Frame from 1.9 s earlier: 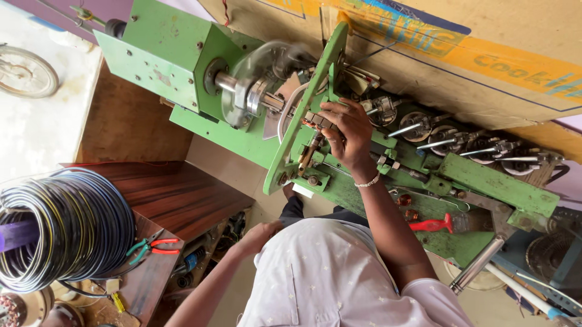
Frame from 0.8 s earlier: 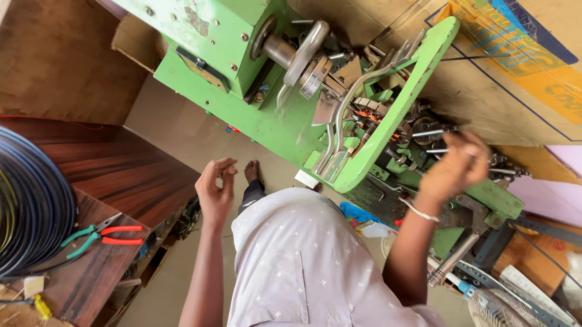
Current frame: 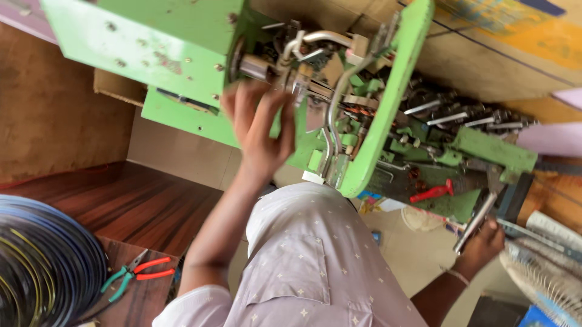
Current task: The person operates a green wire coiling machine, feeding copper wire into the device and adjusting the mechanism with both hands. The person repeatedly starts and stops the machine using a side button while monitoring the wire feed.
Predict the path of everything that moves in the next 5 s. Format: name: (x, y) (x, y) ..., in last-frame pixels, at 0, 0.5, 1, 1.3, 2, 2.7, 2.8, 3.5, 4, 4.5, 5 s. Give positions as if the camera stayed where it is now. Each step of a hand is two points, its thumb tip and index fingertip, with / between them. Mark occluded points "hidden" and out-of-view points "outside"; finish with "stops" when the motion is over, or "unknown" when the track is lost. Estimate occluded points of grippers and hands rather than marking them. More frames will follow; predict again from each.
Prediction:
stator core with copper windings: (362, 105) (362, 105) (362, 105) (362, 105) (387, 103) (382, 102) (378, 100) (379, 105) (379, 105) (362, 110) (370, 111)
curved metal winding flyer arm: (293, 60) (289, 91) (273, 89) (279, 92) (286, 97) (286, 100) (286, 100) (288, 90) stops
chrome lever handle: (476, 223) (517, 212) (542, 214) (542, 214) hidden hidden hidden (491, 219) (484, 224) (477, 229) (477, 229)
left hand: (289, 98)/(290, 89) (334, 186)/(335, 167) (333, 184)/(331, 164) (336, 187)/(335, 165) (327, 182)/(325, 163) (322, 175)/(325, 163) (321, 171)/(324, 162) (319, 146)/(315, 129) (287, 158)/(273, 135) (252, 181)/(227, 168) (239, 176)/(233, 169)
right hand: (495, 219)/(487, 215) (537, 221)/(525, 224) outside (414, 112)/(420, 94) (403, 109)/(402, 103) (401, 101)/(391, 84) (403, 101)/(395, 81) (486, 234)/(461, 237) (455, 132)/(460, 120) (364, 105)/(365, 101) (376, 103)/(373, 102)

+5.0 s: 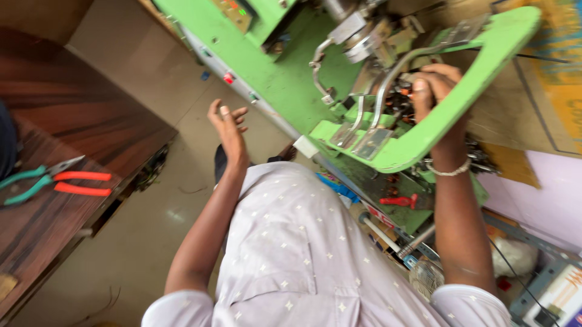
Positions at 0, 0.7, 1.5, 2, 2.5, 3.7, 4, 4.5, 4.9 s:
stator core with copper windings: (409, 87) (405, 94) (417, 89) (427, 91) (447, 107) (439, 108) (442, 103) stops
left hand: (227, 107)/(221, 98) (239, 108)/(229, 95) (228, 131)/(216, 120) (243, 135)/(230, 119) (250, 137)/(237, 119) (260, 151)/(258, 145) stops
right hand: (422, 80)/(418, 79) (418, 89)/(416, 87) (429, 87)/(430, 83) (451, 101)/(437, 86) (483, 124)/(455, 90) (493, 106)/(458, 94) (496, 103)/(459, 93) (495, 99)/(459, 89) (493, 98)/(457, 88)

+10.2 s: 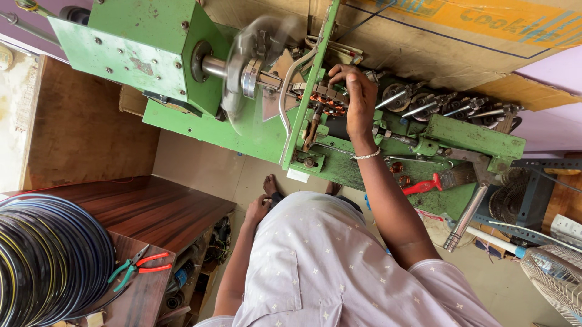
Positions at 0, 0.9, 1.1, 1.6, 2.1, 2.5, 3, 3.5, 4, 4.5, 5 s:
stator core with copper windings: (326, 97) (328, 96) (332, 96) (334, 94) (332, 101) (332, 101) (332, 101) (332, 101) (326, 99) (339, 96) (332, 96)
curved metal winding flyer arm: (236, 74) (236, 74) (236, 74) (236, 74) (236, 74) (219, 59) (217, 90) (225, 95) (219, 105) stops
chrome lever handle: (465, 219) (465, 219) (465, 219) (465, 219) (465, 219) (451, 215) (486, 211) (469, 196) (469, 196) hidden hidden
left hand: (273, 197)/(271, 192) (276, 195)/(274, 190) (276, 195)/(275, 191) (254, 196)/(254, 191) (215, 154)/(214, 145) (271, 82)/(257, 74) (263, 164)/(266, 143) (270, 166)/(276, 144) (266, 161)/(270, 142) (245, 156)/(241, 141) (236, 151)/(227, 139)
right hand: (353, 74)/(333, 77) (352, 71)/(335, 77) (355, 71)/(340, 82) (365, 71)/(358, 73) (392, 98)/(385, 99) (484, 199)/(484, 200) (542, 238)/(529, 240) (562, 165)/(559, 161) (312, 95)/(304, 85) (316, 93)/(314, 79) (318, 98)/(310, 83)

